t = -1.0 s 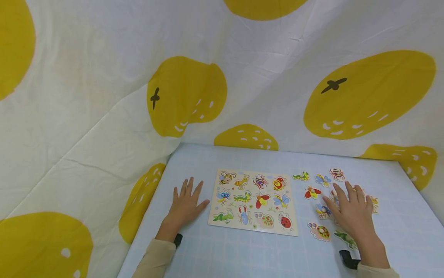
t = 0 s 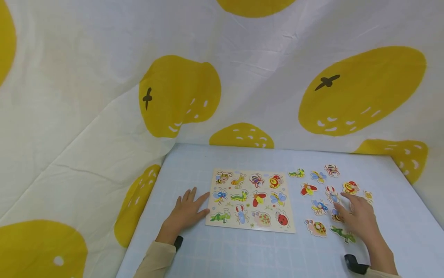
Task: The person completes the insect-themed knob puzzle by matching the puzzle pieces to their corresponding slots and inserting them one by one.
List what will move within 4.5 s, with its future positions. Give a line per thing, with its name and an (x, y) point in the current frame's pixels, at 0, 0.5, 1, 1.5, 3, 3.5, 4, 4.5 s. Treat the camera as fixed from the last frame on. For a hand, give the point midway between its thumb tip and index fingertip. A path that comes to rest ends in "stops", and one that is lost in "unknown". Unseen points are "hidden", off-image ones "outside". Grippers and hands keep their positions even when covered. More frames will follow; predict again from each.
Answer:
bee puzzle piece: (337, 215) (337, 215) (337, 215) (336, 214) (298, 194) (276, 183) (256, 179) (237, 176)
right hand: (340, 200) (342, 210) (342, 215) (343, 216) (300, 195) (280, 185) (260, 179) (238, 176)

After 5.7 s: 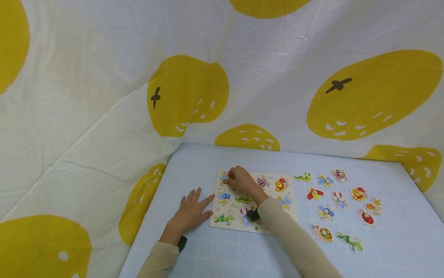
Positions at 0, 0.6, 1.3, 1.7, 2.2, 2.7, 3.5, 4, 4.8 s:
right hand: (226, 180) (224, 180) (232, 176) (244, 178) (264, 181) (283, 183) (331, 184) (362, 187) (384, 200)

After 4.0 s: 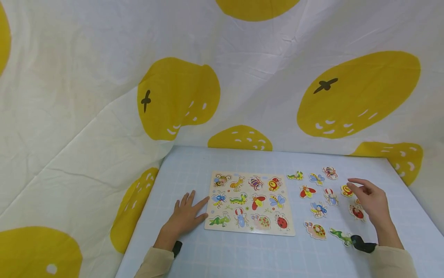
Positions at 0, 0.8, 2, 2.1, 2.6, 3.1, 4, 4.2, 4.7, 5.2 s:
orange ant puzzle piece: (363, 201) (363, 201) (361, 200) (361, 200) (360, 199) (346, 194) (307, 188) (300, 187) (284, 187) (267, 185)
right hand: (352, 183) (373, 195) (368, 202) (368, 202) (366, 199) (351, 194) (310, 187) (302, 187) (285, 186) (267, 185)

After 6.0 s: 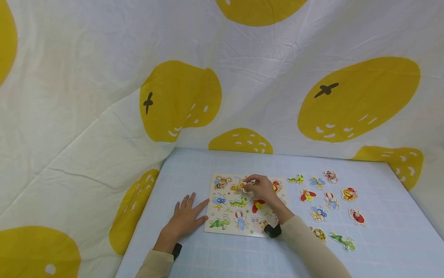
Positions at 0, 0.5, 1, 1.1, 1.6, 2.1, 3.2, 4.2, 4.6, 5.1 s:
right hand: (243, 186) (235, 186) (235, 188) (235, 188) (234, 188) (234, 186) (255, 180) (306, 177) (326, 176) (341, 175)

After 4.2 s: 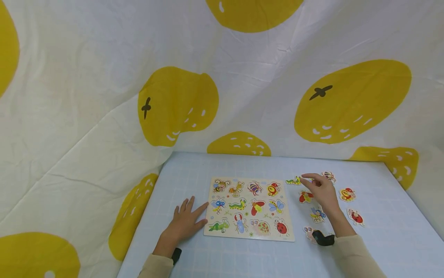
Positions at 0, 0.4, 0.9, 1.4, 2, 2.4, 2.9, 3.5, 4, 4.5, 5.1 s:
purple striped spider puzzle piece: (329, 176) (329, 176) (329, 176) (329, 176) (327, 176) (327, 177) (327, 176) (323, 175) (315, 175) (303, 174) (284, 179)
right hand: (303, 178) (323, 177) (338, 175) (338, 174) (334, 177) (333, 177) (334, 177) (330, 175) (321, 174) (308, 174) (286, 178)

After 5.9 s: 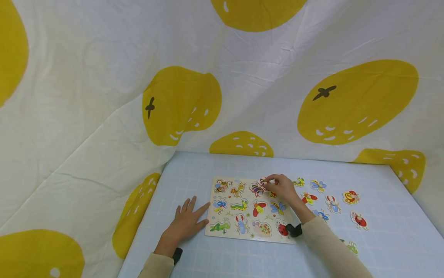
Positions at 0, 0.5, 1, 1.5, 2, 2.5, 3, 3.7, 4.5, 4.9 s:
purple striped spider puzzle piece: (264, 184) (256, 188) stops
right hand: (265, 185) (258, 188) (256, 189) (256, 190) (256, 189) (264, 181) (278, 180) (316, 179) (360, 189) (360, 196)

